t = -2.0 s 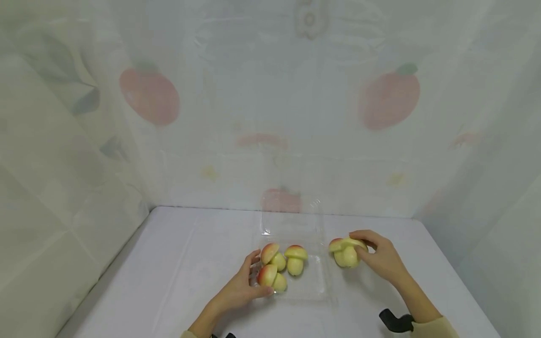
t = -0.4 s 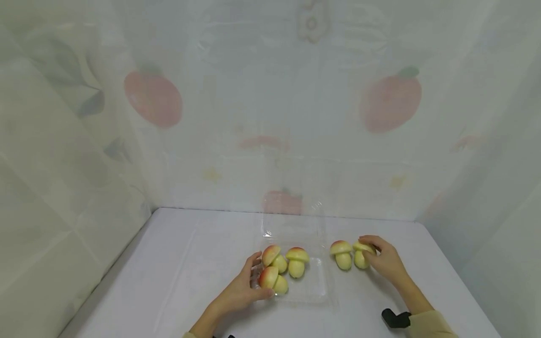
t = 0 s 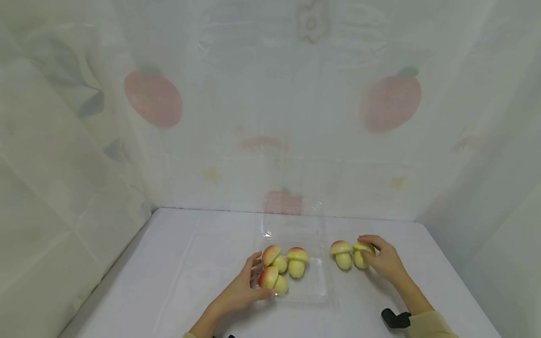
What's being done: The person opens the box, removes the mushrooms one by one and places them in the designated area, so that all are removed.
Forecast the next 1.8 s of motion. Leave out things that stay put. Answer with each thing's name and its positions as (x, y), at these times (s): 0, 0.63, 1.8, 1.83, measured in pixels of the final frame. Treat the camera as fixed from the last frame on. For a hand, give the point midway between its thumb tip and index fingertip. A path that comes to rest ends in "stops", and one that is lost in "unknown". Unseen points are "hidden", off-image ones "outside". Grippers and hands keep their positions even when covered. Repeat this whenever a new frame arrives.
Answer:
right hand: (355, 246) (358, 241) (341, 239) (341, 239)

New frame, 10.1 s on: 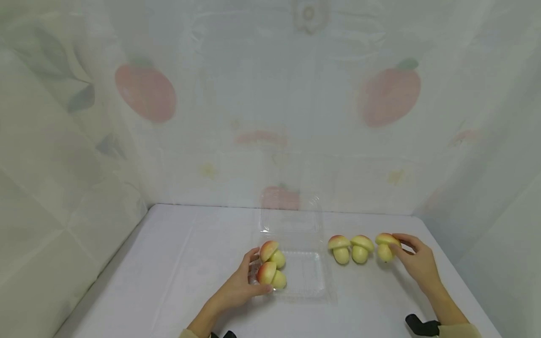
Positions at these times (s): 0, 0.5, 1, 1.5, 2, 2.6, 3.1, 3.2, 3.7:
right hand: (388, 242) (385, 245) (384, 247) (386, 243) (381, 238) (370, 236) (346, 238) (341, 239) (317, 245)

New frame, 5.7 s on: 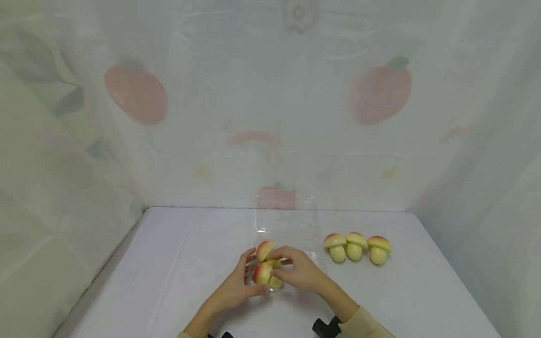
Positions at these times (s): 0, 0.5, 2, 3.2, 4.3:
yellow toy mushroom with red cap: (267, 275) (267, 275) (274, 272) (290, 277) (291, 267)
right hand: (263, 268) (262, 272) (266, 267) (276, 271) (281, 264)

